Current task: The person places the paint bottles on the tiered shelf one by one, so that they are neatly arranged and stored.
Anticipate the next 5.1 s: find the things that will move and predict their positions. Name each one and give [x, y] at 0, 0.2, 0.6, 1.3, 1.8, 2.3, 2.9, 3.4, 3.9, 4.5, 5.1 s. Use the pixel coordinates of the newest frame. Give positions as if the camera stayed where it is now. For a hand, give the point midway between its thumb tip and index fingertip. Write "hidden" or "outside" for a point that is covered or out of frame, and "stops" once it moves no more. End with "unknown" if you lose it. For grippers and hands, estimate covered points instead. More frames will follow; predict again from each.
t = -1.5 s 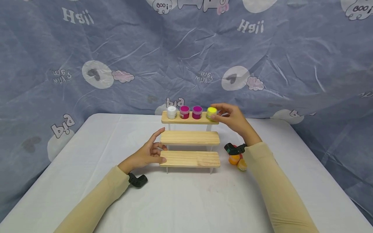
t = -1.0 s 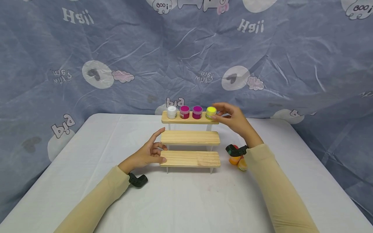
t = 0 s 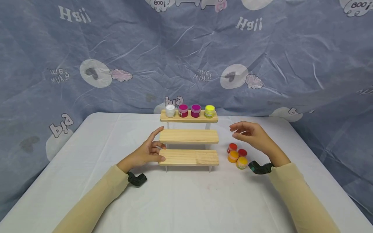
deep red paint jar: [242, 153] [242, 153] [242, 153] [242, 153] [244, 153] [245, 149] [244, 141] [235, 141] [217, 139] [197, 135] [181, 132]
right hand: [236, 132] [241, 137] [247, 144] [246, 154] [247, 155] [248, 149] [248, 141] [239, 142] [221, 141] [200, 136] [185, 131]

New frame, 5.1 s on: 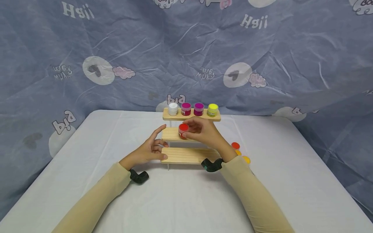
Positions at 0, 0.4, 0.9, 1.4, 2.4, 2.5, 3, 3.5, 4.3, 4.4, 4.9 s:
deep red paint jar: [184, 131] [176, 129] stops
right hand: [187, 130] [180, 128] [177, 128] [183, 129] [216, 135] [219, 136] [234, 144] [248, 150] [250, 162] stops

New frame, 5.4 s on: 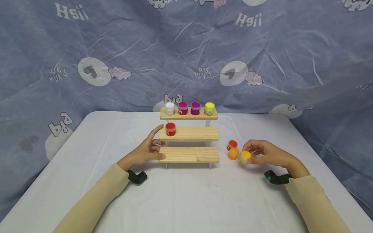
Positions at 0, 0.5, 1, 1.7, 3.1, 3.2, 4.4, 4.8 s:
golden yellow paint jar: [245, 157] [239, 150] [229, 143] [208, 134] [185, 128] stops
right hand: [249, 157] [242, 151] [233, 144] [213, 134] [190, 127] [190, 127] [205, 130] [219, 130]

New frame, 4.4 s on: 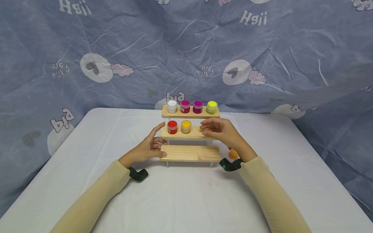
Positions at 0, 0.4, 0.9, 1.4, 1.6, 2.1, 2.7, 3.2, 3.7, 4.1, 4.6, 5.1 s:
orange-red paint jar: [234, 144] [234, 144] [234, 144] [234, 144] [234, 144] [234, 144] [235, 139] [232, 134] [225, 133] [216, 131] [206, 130] [200, 128]
right hand: [207, 129] [222, 130] [241, 130] [240, 141] [238, 144] [237, 146] [238, 139] [235, 134] [228, 132] [220, 131] [209, 129] [203, 127]

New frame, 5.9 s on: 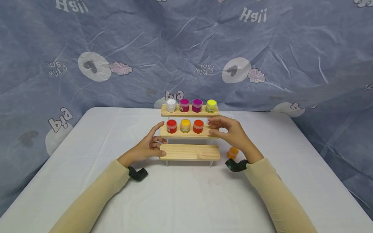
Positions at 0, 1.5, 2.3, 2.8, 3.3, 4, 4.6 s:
orange paint jar: [233, 153] [233, 153] [233, 153] [233, 150] [234, 146] [227, 138] [216, 131]
right hand: [213, 127] [240, 150] [238, 153] [238, 150] [239, 148] [231, 140] [221, 130]

